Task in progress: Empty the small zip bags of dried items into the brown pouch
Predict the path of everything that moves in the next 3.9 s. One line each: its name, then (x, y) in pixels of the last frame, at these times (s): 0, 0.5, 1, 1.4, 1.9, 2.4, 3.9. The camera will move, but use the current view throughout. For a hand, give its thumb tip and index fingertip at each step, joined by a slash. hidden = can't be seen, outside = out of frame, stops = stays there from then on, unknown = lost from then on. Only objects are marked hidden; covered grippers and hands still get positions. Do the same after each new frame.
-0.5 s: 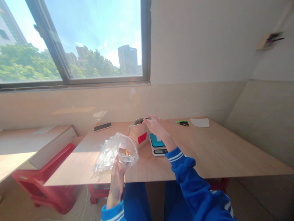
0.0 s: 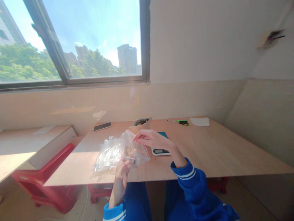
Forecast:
small clear zip bag: (134, 151) (135, 148) (124, 148) (122, 149) (124, 146) (131, 148) (110, 148)
left hand: (128, 160)/(129, 153) (133, 157)/(130, 146) (123, 155)/(120, 145) (119, 155)/(118, 145) (124, 159)/(121, 146) (134, 160)/(124, 146) (112, 159)/(104, 150)
right hand: (139, 139)/(134, 141) (136, 157)/(134, 151) (145, 128)/(141, 124) (140, 123)/(138, 126) (138, 134)/(135, 136) (132, 155)/(128, 155) (140, 122)/(136, 120)

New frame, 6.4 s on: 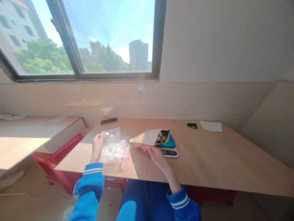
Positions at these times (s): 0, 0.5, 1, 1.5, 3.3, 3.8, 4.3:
small clear zip bag: (112, 141) (116, 145) (114, 148) stops
brown paper pouch with red label: (151, 139) (146, 132) (142, 133) stops
left hand: (101, 134)/(104, 136) (115, 142)/(116, 138) (121, 168)/(125, 164) (124, 161)/(127, 161) unknown
right hand: (148, 144)/(141, 150) (140, 134)/(134, 144) unknown

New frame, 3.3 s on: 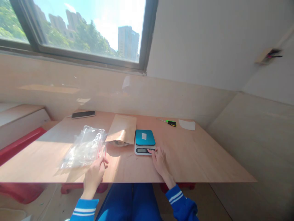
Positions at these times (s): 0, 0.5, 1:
right hand: (154, 150)/(149, 148) (170, 150)/(162, 152) (167, 150)/(161, 154)

